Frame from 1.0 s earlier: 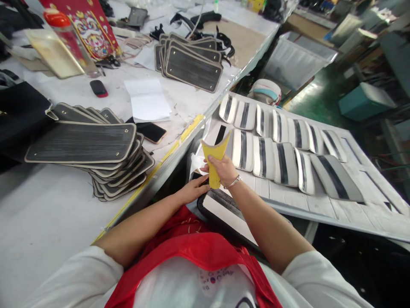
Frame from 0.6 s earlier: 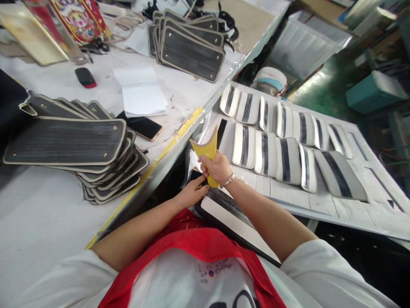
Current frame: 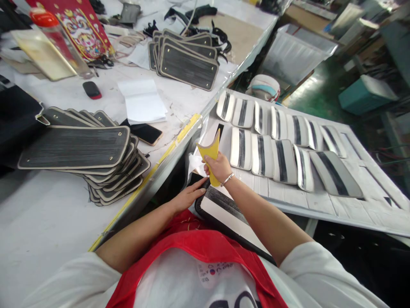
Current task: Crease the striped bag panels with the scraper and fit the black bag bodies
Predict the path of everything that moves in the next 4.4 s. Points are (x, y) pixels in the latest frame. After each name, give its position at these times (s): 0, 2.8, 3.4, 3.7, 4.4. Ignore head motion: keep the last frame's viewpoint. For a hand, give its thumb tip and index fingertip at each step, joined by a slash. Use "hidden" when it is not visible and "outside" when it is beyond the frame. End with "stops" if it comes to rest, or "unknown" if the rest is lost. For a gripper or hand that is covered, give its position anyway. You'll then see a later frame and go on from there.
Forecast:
yellow scraper: (211, 157) (245, 174) (244, 164) (257, 173) (292, 194)
black bag with white striped base: (232, 216) (246, 221) (242, 220) stops
left hand: (206, 188)/(207, 177) (215, 181)/(219, 175) (223, 181)/(226, 178) (222, 180)/(229, 180) (259, 204)/(260, 204)
right hand: (203, 155)/(205, 157) (235, 171)/(234, 163) (235, 160)/(237, 158) unknown

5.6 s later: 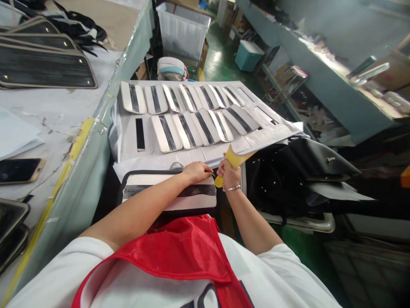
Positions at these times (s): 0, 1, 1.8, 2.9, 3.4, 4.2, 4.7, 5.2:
yellow scraper: (232, 161) (240, 191) (236, 185) (235, 184) (237, 164) (189, 155) (162, 174) outside
black bag with white striped base: (170, 191) (166, 193) (169, 195) hidden (167, 194) (171, 191) (162, 196) (151, 183)
left hand: (211, 174)/(213, 173) (211, 186)/(215, 178) (139, 162)/(145, 150) unknown
right hand: (223, 159)/(225, 153) (232, 181)/(233, 184) (225, 181)/(229, 175) (226, 180)/(227, 173) (227, 159)/(229, 153) (192, 161)/(190, 153) (156, 174)/(159, 180) (1, 285)/(28, 265)

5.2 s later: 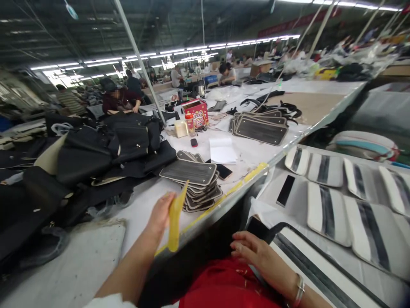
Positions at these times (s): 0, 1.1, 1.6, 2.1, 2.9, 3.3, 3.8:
yellow scraper: (175, 216) (157, 214) stops
black studded base panel: (189, 173) (176, 148) (154, 158) (291, 291) (314, 292) (316, 292) (319, 295)
left hand: (179, 194)/(182, 200) (176, 156)/(174, 154) unknown
right hand: (235, 241)/(232, 237) (199, 199)/(200, 186) (236, 196)/(213, 200) outside outside outside outside

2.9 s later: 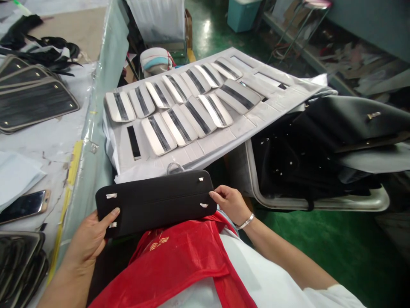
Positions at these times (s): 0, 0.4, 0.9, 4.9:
black studded base panel: (156, 204) (156, 203) (156, 204) (179, 194)
left hand: (123, 208)/(118, 197) (126, 207)/(121, 197) (128, 208)/(125, 197) (103, 205)/(100, 218)

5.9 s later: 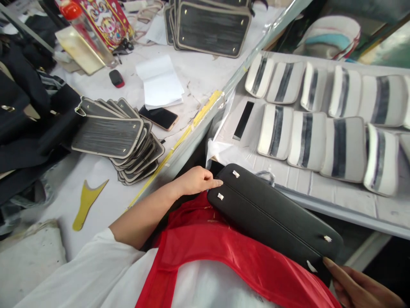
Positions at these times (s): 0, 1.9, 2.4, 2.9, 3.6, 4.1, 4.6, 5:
black studded base panel: (272, 218) (272, 211) (272, 210) (272, 214) (276, 217) (274, 213) (268, 207) (278, 209)
left hand: (224, 182)/(208, 190) (221, 182)/(211, 190) (222, 183)/(212, 190) (222, 185)/(210, 190) (233, 178)/(219, 185) (236, 171)/(222, 177) (233, 178)/(219, 183) (248, 185)/(227, 190)

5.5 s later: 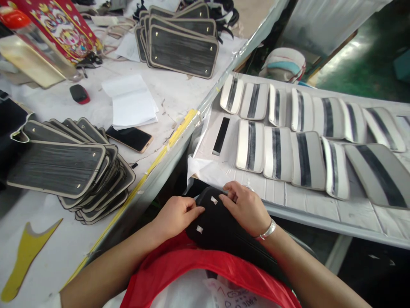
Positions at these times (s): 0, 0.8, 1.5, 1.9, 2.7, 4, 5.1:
black studded base panel: (245, 243) (244, 245) (247, 248) (241, 256) (242, 247) (243, 233) (246, 247)
left hand: (204, 208)/(191, 220) (203, 206)/(192, 218) (202, 211)/(191, 213) (199, 212)/(189, 216) (203, 213)/(192, 220) (202, 203)/(192, 212) (214, 217)/(197, 221)
right hand: (223, 195)/(224, 195) (220, 197)/(216, 192) (193, 244)/(195, 229) (186, 243)/(187, 238) (216, 222)/(220, 207) (225, 195)/(229, 200) (220, 200)/(229, 203)

